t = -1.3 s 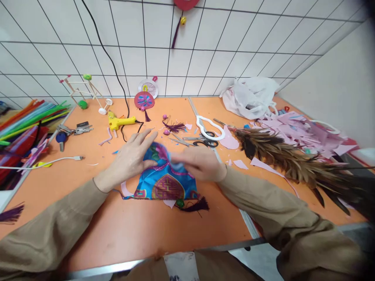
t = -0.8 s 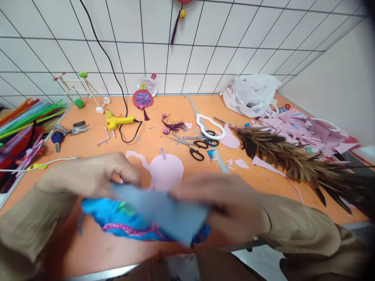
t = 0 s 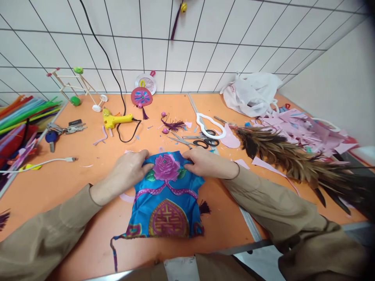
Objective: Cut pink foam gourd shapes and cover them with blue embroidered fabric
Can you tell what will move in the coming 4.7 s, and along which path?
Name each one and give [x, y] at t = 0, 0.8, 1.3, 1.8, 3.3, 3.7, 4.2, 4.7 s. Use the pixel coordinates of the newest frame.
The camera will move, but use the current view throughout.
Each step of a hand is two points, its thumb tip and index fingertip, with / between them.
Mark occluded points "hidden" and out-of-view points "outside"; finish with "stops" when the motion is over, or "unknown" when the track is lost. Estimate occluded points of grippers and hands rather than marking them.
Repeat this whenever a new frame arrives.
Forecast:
blue embroidered fabric: [166, 195] [165, 196] [166, 196] [165, 198] [164, 189] [162, 181] [164, 164] [163, 164]
pink foam gourd cutout: hidden hidden hidden hidden [122, 194] [121, 191] [125, 179] [125, 180]
left hand: [151, 163]/[146, 163] [157, 166]/[153, 161] [157, 166]/[154, 161] [156, 166]/[155, 161] [160, 155]/[152, 161] [162, 144]/[152, 152] [168, 135]/[163, 140] [170, 136]/[166, 142]
right hand: [186, 165]/[189, 168] [168, 160]/[172, 156] [168, 160]/[170, 156] [167, 160]/[168, 156] [166, 153]/[167, 153] [166, 145]/[166, 145] [175, 132]/[174, 132] [169, 130]/[171, 134]

